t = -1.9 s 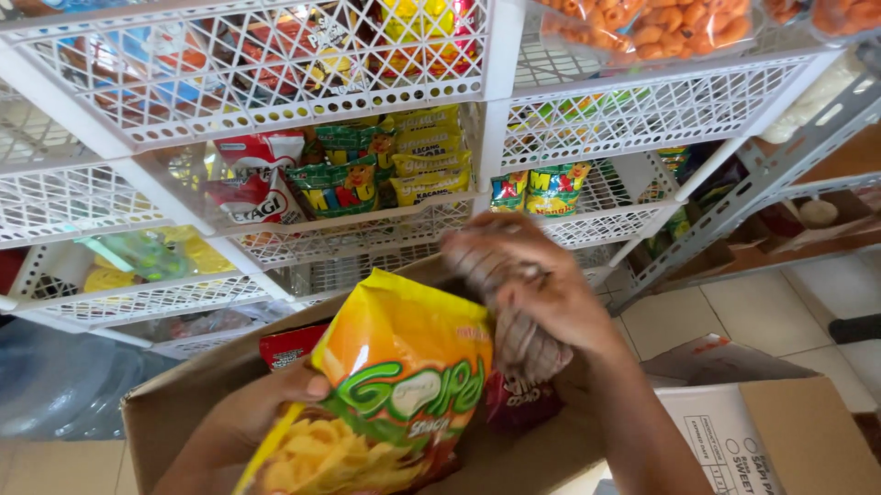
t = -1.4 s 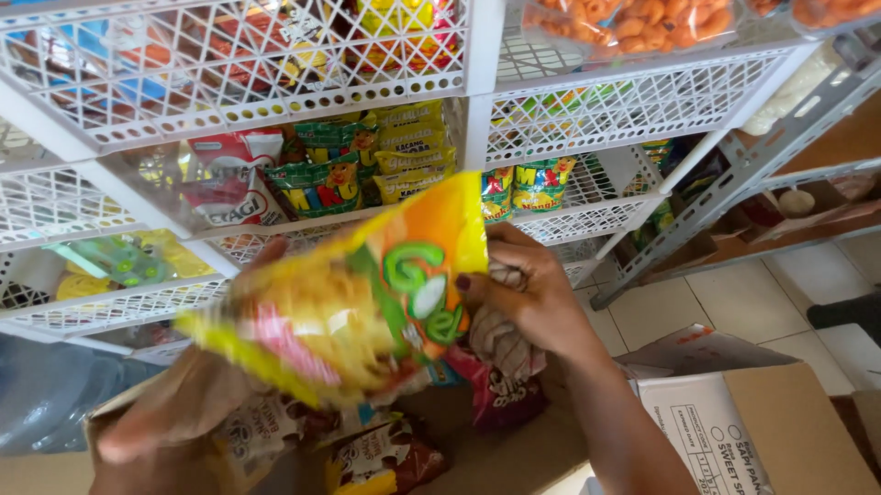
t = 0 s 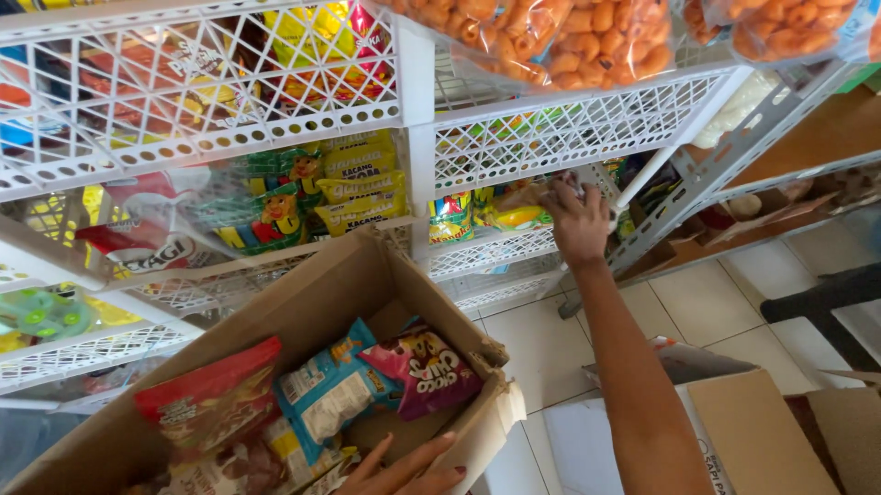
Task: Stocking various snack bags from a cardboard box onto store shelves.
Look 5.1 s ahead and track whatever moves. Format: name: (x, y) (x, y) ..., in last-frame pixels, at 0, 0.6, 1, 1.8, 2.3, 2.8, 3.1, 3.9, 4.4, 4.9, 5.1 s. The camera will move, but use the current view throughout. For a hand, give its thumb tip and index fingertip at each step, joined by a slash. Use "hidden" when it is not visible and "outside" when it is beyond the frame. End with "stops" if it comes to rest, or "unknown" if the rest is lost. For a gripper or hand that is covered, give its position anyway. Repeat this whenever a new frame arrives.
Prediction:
yellow Gopek snack bag: (520, 209) (498, 208) (495, 218) stops
blue Crunchy corn snack bag: (330, 389) (330, 389) (330, 389) (325, 400) (322, 404) (295, 368) (261, 330) (289, 364) (283, 357) (261, 325) (258, 343)
checkered wiping cloth: (564, 190) (566, 201) (544, 238) (420, 341) (422, 291) (384, 252) (264, 351) (336, 295) (363, 308) (280, 377) (368, 290)
left hand: outside/(451, 473) (423, 494)/(440, 466) outside/(464, 494) (295, 383)/(324, 345) (336, 464)/(316, 333) (305, 384)/(281, 362) (258, 371)/(247, 313) (248, 366)/(294, 350) (237, 372)/(297, 342) (210, 371)/(275, 343) (193, 374)/(254, 330)
right hand: (555, 202)/(547, 196) (524, 191)/(532, 175) (539, 222)/(541, 200) (342, 386)/(334, 372) (387, 356)/(376, 347) (360, 251)/(359, 218) (262, 391)/(244, 367) (327, 304)/(309, 276) (354, 284)/(332, 265) (296, 426)/(264, 421) (359, 274)/(353, 245)

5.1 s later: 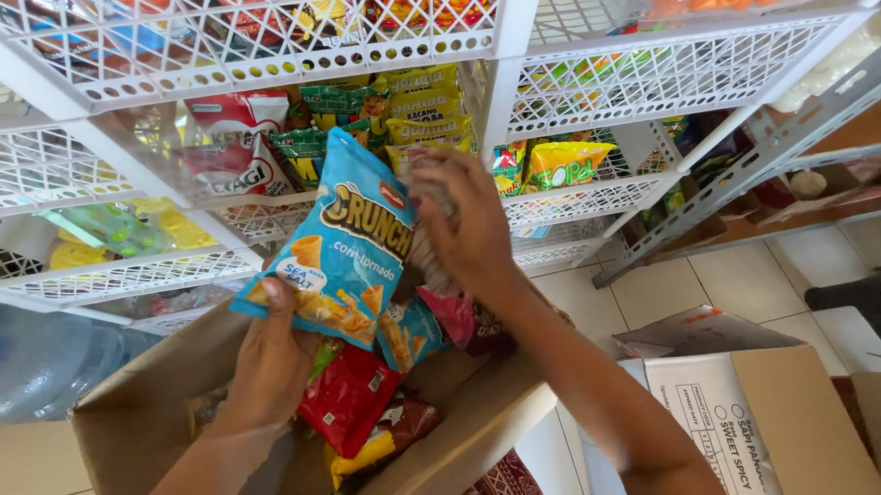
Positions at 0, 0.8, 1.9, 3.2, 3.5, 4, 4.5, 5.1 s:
blue Crunchy corn snack bag: (341, 245) (372, 283) (347, 287) (525, 181) (541, 169) (518, 168) (527, 160) (516, 171)
checkered wiping cloth: (429, 220) (458, 308) (479, 324) (585, 153) (612, 150) (566, 146) (577, 163) (559, 149)
left hand: (265, 281)/(315, 252) (384, 340)/(347, 234) (350, 351)/(347, 266) (412, 356)/(421, 310) (420, 361)/(429, 318) (417, 366)/(430, 323) (410, 371)/(424, 329) (408, 372)/(423, 333)
right hand: (422, 204)/(419, 173) (416, 284)/(411, 261) (418, 318)/(402, 288) (560, 175)/(556, 164) (585, 170)/(579, 155) (543, 156)/(540, 144) (571, 164)/(565, 150) (547, 154)/(542, 144)

